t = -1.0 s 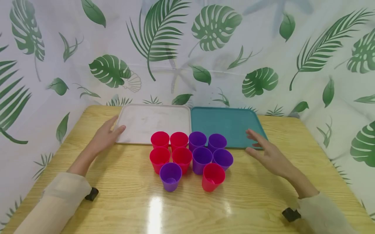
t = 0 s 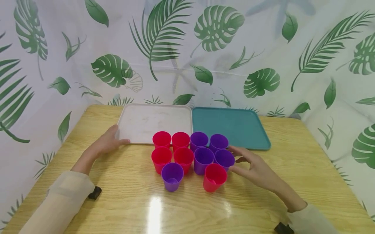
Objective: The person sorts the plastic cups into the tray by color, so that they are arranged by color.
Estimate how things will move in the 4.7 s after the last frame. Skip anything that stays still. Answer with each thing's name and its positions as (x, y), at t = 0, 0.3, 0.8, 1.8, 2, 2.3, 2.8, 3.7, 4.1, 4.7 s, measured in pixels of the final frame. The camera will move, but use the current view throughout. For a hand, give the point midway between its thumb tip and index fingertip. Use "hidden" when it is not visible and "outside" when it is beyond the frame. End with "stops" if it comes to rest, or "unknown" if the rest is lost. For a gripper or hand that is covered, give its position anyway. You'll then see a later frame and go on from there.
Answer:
purple plastic cup: (224, 159) (224, 159) (224, 160) (232, 160) (237, 158) (251, 151) (262, 125) (260, 107) (260, 108) (254, 109)
right hand: (230, 154) (230, 154) (229, 156) (235, 154) (242, 151) (256, 145) (268, 120) (264, 101) (265, 101) (258, 104)

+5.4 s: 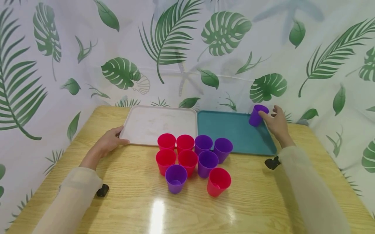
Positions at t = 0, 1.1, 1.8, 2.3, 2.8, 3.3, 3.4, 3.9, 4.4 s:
purple plastic cup: (223, 149) (223, 149) (223, 149) (223, 149) (223, 148) (227, 147) (231, 143) (265, 107) (276, 101)
right hand: (268, 108) (248, 131) (232, 140) (227, 142) (227, 143) (231, 139) (235, 135) (267, 102) (277, 97)

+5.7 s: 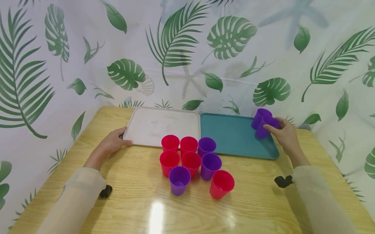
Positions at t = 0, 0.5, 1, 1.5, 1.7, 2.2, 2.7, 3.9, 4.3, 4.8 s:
right hand: (267, 121) (265, 122) (275, 116) (264, 114) (255, 118) (229, 129) (216, 136) (207, 141) (208, 140) (209, 138)

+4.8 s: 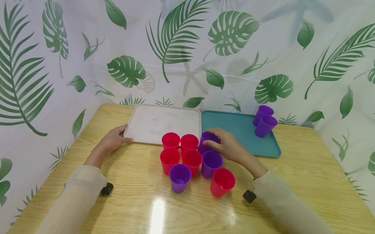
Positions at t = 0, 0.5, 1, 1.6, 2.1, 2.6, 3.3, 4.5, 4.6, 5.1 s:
purple plastic cup: (209, 141) (210, 142) (222, 132) (240, 117) stops
right hand: (209, 136) (211, 137) (222, 125) (238, 111) (241, 108) (237, 108) (237, 110) (237, 113) (235, 115) (226, 134)

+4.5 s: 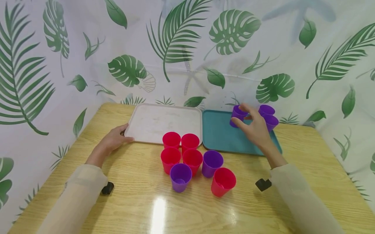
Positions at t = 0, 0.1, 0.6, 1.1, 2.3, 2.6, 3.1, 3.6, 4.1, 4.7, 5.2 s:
purple plastic cup: (212, 163) (212, 163) (212, 163) (212, 163) (212, 162) (212, 163) (215, 158) (222, 147) (231, 134) (236, 127) (236, 122)
right hand: (238, 112) (236, 115) (227, 133) (219, 148) (214, 154) (214, 154) (218, 150) (225, 139) (234, 126) (239, 119) (239, 114)

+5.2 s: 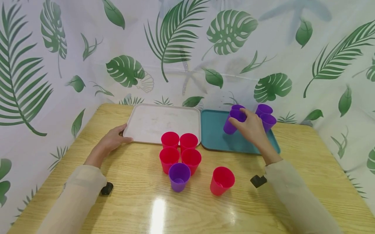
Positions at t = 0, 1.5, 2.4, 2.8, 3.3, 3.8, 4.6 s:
purple plastic cup: (234, 122) (221, 118) stops
right hand: (237, 114) (224, 112) (228, 112) (232, 113) (226, 123) (212, 141) (195, 163)

